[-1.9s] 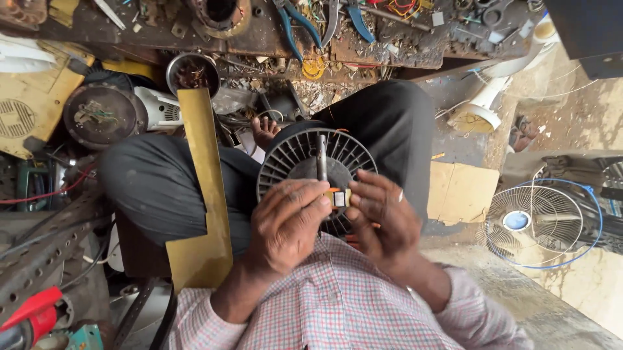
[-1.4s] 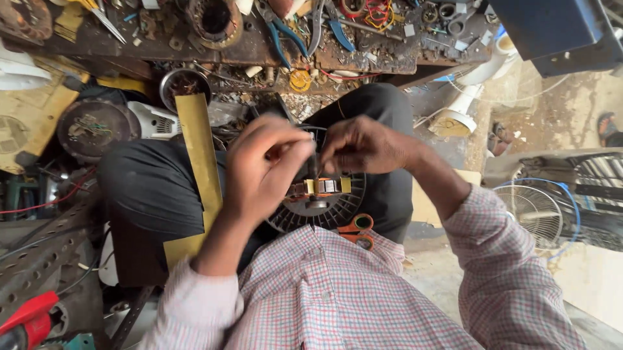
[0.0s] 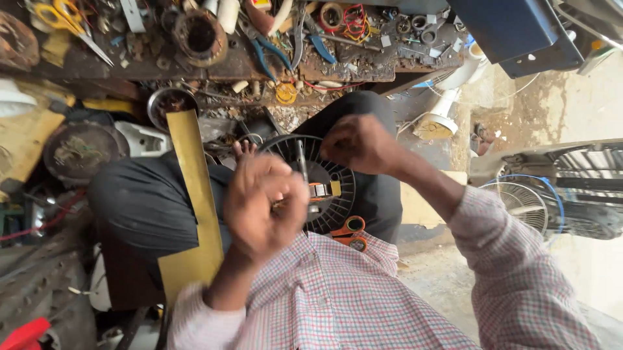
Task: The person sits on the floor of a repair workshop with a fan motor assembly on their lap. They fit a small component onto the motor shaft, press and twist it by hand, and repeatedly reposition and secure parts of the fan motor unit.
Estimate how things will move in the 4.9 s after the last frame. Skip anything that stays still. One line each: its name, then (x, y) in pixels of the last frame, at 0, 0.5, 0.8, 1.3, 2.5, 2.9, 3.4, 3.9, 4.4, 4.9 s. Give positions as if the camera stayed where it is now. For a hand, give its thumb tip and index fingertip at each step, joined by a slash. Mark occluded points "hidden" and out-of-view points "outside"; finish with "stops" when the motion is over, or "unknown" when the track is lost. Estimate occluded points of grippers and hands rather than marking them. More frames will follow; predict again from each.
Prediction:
left hand: (308, 177)/(298, 176) (307, 218)/(306, 214) (334, 159)/(325, 150) (315, 166)/(304, 167) (316, 168)/(306, 167) (314, 213)/(314, 209) (318, 168)/(320, 165) (331, 174)/(326, 162) (338, 161)/(329, 149) (324, 157)/(312, 152)
right hand: (330, 149)/(327, 143) (319, 187)/(313, 180) (362, 170)/(351, 161) (341, 142)/(338, 138) (336, 145)/(335, 140) (328, 191)/(332, 187) (336, 236)/(340, 228) (360, 215)/(350, 213) (358, 176)/(350, 166) (340, 144)/(338, 141)

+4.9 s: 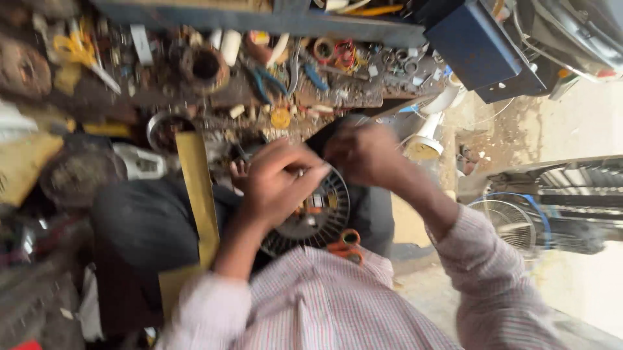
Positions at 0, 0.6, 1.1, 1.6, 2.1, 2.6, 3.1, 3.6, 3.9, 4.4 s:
left hand: (319, 176)/(307, 171) (317, 177)/(305, 176) (297, 203)/(289, 207) (304, 235)/(302, 227) (308, 216)/(312, 207) (323, 176)/(322, 171) (327, 177)/(319, 168) (296, 173)/(286, 175) (310, 172)/(308, 167) (324, 191)/(315, 182)
right hand: (334, 164)/(332, 161) (333, 161)/(331, 156) (321, 166)/(317, 160) (321, 201)/(310, 193) (335, 247)/(331, 236) (343, 244)/(343, 237) (349, 194)/(336, 189) (327, 161)/(325, 155) (337, 252)/(340, 242) (347, 227)/(344, 222)

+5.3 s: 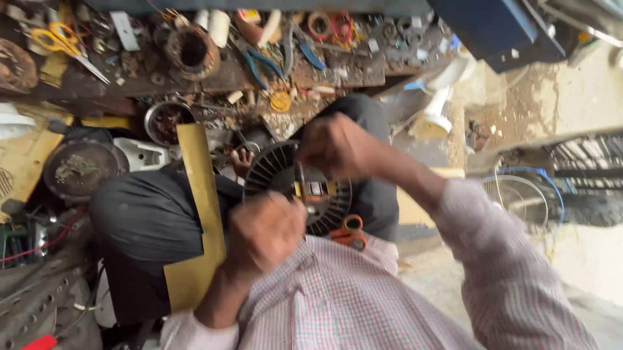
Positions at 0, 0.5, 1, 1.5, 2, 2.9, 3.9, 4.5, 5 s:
left hand: (301, 211)/(298, 206) (317, 194)/(310, 186) (321, 126)/(322, 123) (296, 177)/(300, 171) (295, 206)/(292, 205) (331, 168)/(323, 156) (301, 188)/(291, 196) (290, 181)/(285, 180) (308, 216)/(301, 204)
right hand: (311, 171)/(303, 168) (331, 183)/(332, 178) (352, 173)/(350, 167) (338, 270)/(340, 263) (316, 152)/(314, 147) (355, 199)/(350, 191) (321, 146)/(317, 141) (321, 154)/(319, 149) (313, 177)/(307, 172)

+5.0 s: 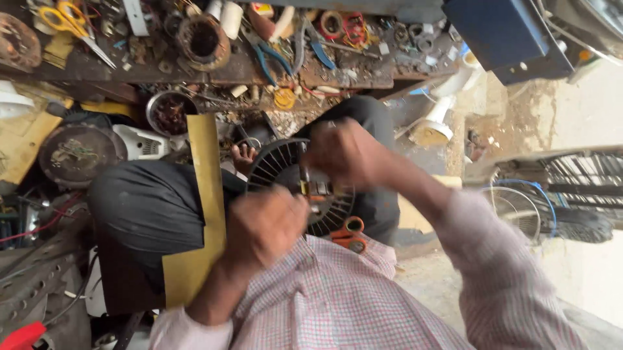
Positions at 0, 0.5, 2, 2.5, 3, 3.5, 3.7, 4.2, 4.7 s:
fan motor stator with shaft: (311, 191) (309, 191) (313, 190) (304, 179) (288, 175) (280, 174) (277, 175) (283, 180) (290, 183)
left hand: (309, 215)/(302, 203) (317, 206)/(318, 199) (297, 190)/(290, 186) (286, 185)/(288, 178) (288, 152)/(290, 139) (285, 126)/(278, 127) (279, 123)/(271, 131) (286, 166)/(269, 165) (297, 162)/(297, 156)
right hand: (316, 176)/(311, 171) (328, 216)/(329, 213) (320, 150)/(316, 146) (291, 145)/(288, 136) (278, 141)/(277, 135) (273, 146)/(273, 137) (272, 143)/(272, 134) (286, 145)/(287, 137) (315, 189)/(318, 185)

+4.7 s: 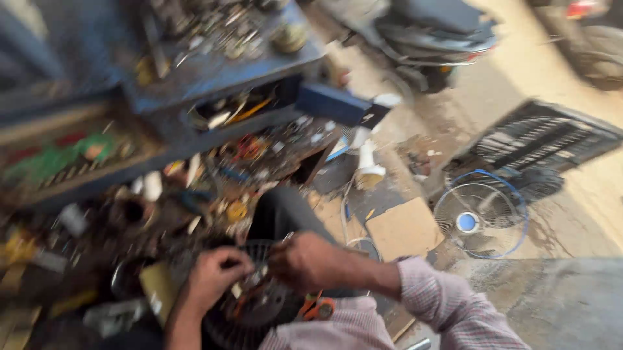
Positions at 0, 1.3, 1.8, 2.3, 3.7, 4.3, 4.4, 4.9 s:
fan motor stator with shaft: (253, 286) (262, 293) (265, 288) (271, 284) stops
left hand: (256, 263)/(255, 258) (278, 310)/(278, 300) (263, 256)/(259, 254) (282, 250)/(270, 246) (273, 287)/(266, 285) (275, 290)/(271, 290) (279, 310)/(274, 309) (282, 298)/(283, 284)
right hand: (280, 279)/(281, 274) (295, 296)/(278, 289) (321, 303)/(320, 299) (311, 268)/(301, 262) (297, 301)/(288, 299) (300, 308)/(287, 301) (270, 263)/(261, 260) (293, 300)/(294, 293)

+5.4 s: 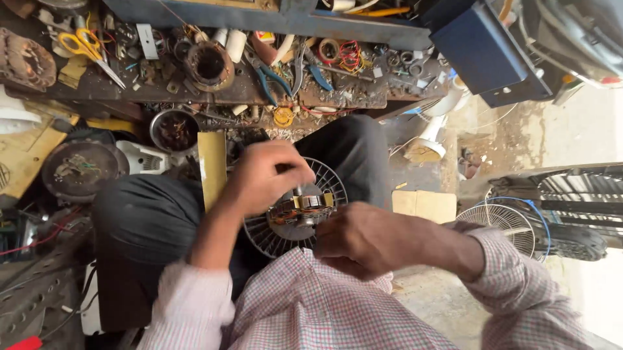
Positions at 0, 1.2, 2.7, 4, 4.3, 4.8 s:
left hand: (312, 175)/(310, 172) (310, 179)/(309, 177) (294, 188)/(287, 193) (312, 174)/(301, 175) (321, 191)/(319, 188) (322, 182)/(319, 174)
right hand: (330, 245)/(336, 239) (331, 249)/(338, 243) (317, 161)/(314, 157) (331, 153)/(328, 149) (332, 243)/(329, 238) (346, 235)/(337, 227)

